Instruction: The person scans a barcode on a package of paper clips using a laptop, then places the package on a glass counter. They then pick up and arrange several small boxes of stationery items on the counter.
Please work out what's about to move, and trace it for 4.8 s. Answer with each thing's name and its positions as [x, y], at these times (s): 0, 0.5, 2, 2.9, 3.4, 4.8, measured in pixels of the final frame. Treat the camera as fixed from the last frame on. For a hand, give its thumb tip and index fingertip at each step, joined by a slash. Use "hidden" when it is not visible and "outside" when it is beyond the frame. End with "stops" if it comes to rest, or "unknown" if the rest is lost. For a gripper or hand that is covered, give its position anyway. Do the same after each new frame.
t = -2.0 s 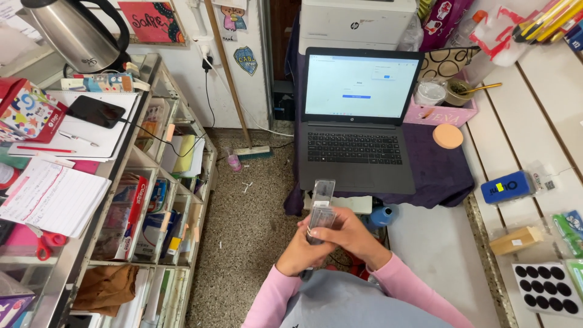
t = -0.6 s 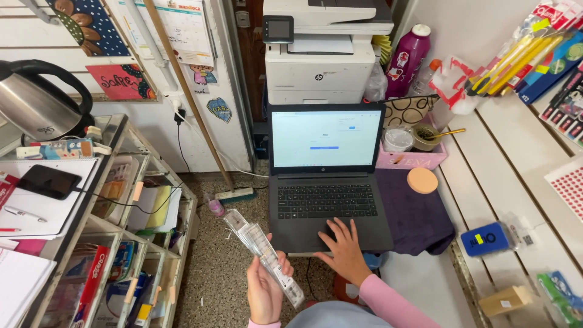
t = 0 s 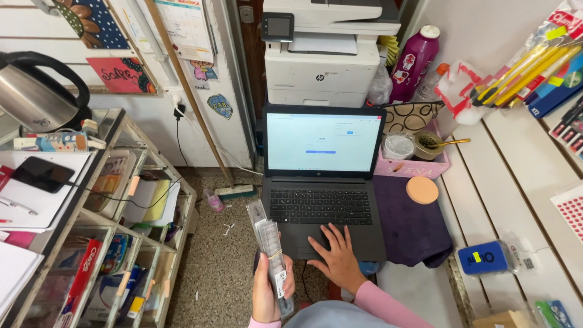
short bundle of clear rulers with rubber band: [271, 256] [270, 257] [263, 267] [264, 269] [262, 267] [252, 278]
left hand: [263, 254]/[279, 234] [261, 256]/[276, 236] [246, 263]/[277, 275] [247, 266]/[279, 277] [245, 264]/[277, 275] [238, 277]/[266, 302]
right hand: [308, 261]/[307, 237] [307, 260]/[311, 239] [306, 263]/[314, 237] [307, 263]/[315, 239] [307, 263]/[313, 241] [262, 271]/[248, 268]

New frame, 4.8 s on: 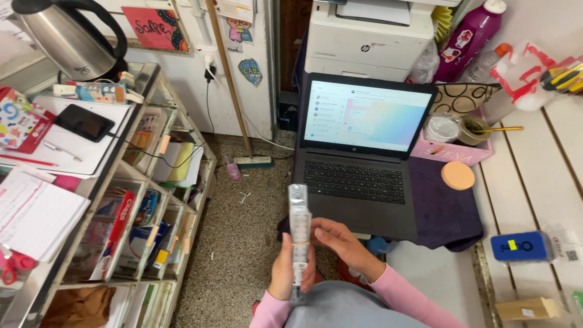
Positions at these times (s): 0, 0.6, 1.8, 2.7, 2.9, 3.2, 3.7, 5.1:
short bundle of clear rulers with rubber band: [300, 239] [253, 259] [48, 312] outside outside outside outside hidden
left hand: [286, 236]/[312, 262] [270, 292]/[254, 302] [118, 308]/outside outside outside outside outside unknown
right hand: [315, 232]/[299, 229] [231, 237]/[238, 251] [14, 319]/outside outside outside outside unknown

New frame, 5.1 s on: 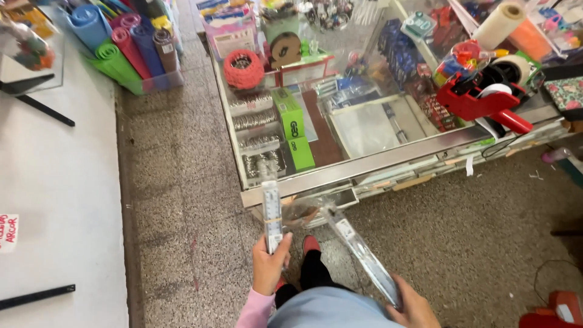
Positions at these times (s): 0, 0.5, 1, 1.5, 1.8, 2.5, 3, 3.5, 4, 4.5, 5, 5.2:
short bundle of clear rulers with rubber band: [272, 217] [259, 229] [250, 239] [260, 233] [268, 227] [269, 229] [317, 180] [344, 210] [346, 182] [325, 137] [321, 138] [321, 142]
long pack of clear rulers: [364, 258] [330, 161] [313, 140] stops
left hand: [291, 237]/[287, 236] [280, 246]/[277, 254] [271, 252]/[271, 260] [280, 249]/[277, 254] [288, 244]/[286, 247] [288, 244]/[289, 253] [338, 206]/[338, 193] [311, 230]/[310, 226] [304, 226]/[304, 221] [301, 226]/[298, 220] [306, 234]/[303, 229] [298, 243]/[296, 237]
right hand: [389, 307]/[391, 274] [331, 193]/[339, 188] [315, 159]/[320, 145] [318, 156]/[325, 147] [285, 181]/[297, 157] [311, 204]/[315, 217] [336, 224]/[325, 207] [360, 231]/[351, 220] [354, 204]/[349, 204] [333, 151]/[332, 143] [327, 155]/[331, 145] [329, 157]/[337, 142]

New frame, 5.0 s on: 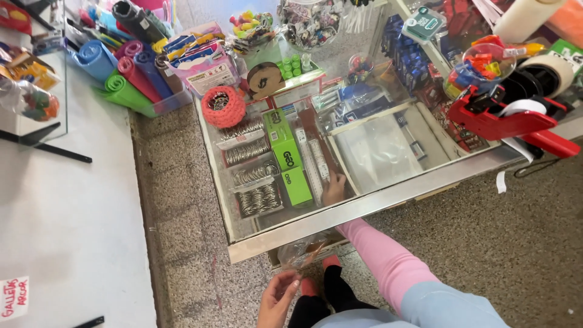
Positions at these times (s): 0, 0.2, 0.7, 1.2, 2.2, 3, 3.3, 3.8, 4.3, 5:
left hand: [297, 284]/[296, 275] [289, 293]/[289, 283] [332, 282]/[334, 277] [466, 248]/[465, 247] outside outside outside outside outside outside
right hand: [327, 179]/[331, 168] [329, 181]/[338, 164] outside outside outside outside outside outside outside outside

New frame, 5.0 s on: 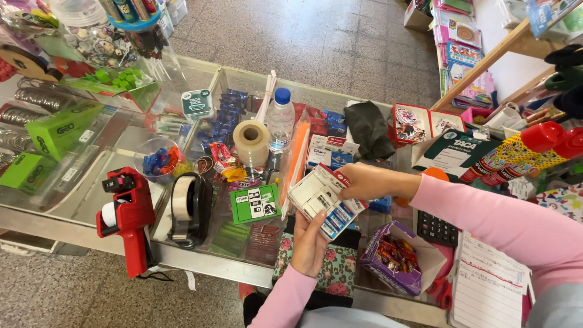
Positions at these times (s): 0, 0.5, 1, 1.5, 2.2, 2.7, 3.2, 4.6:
white and red box of erasers: [325, 201] [306, 216] [296, 221] [293, 228] [234, 275] [219, 282] [204, 288] outside
display box of colorful clips: [332, 153] [332, 153] [332, 153] [332, 153] [332, 153] [328, 161] [341, 142] [314, 268]
left hand: [322, 213]/[310, 192] [309, 223]/[293, 202] [299, 225]/[286, 210] [300, 229]/[287, 213] [235, 274]/[229, 257] unknown
right hand: [338, 197]/[336, 197] [316, 207]/[308, 176] [307, 232]/[305, 217] [301, 246]/[299, 232] [349, 153]/[346, 140] [341, 154]/[340, 147] [355, 134]/[356, 131] [339, 264]/[336, 249]

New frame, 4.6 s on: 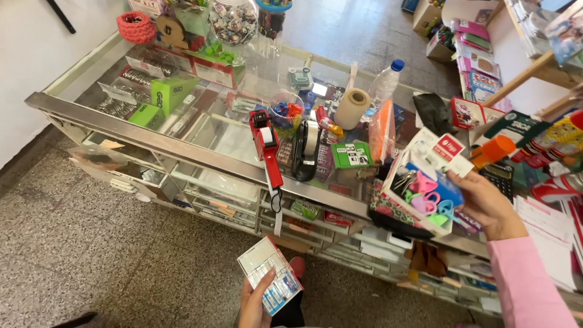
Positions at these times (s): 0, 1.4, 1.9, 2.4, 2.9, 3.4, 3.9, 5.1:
white and red box of erasers: [270, 275] [57, 206] [70, 165] [81, 132] [82, 68] [102, 62] [91, 65] hidden
display box of colorful clips: [425, 182] [211, 61] [150, 51] [145, 55] [148, 56] [133, 45] [133, 45] hidden
left hand: [274, 266]/[261, 260] [54, 195]/[58, 201] unknown
right hand: [450, 176]/[441, 170] [237, 55]/[241, 61] [160, 40]/[168, 44] [148, 42]/[154, 45] [150, 47]/[173, 37] [96, 83]/[112, 71] [106, 74]/[114, 70] [267, 240]/[272, 235]

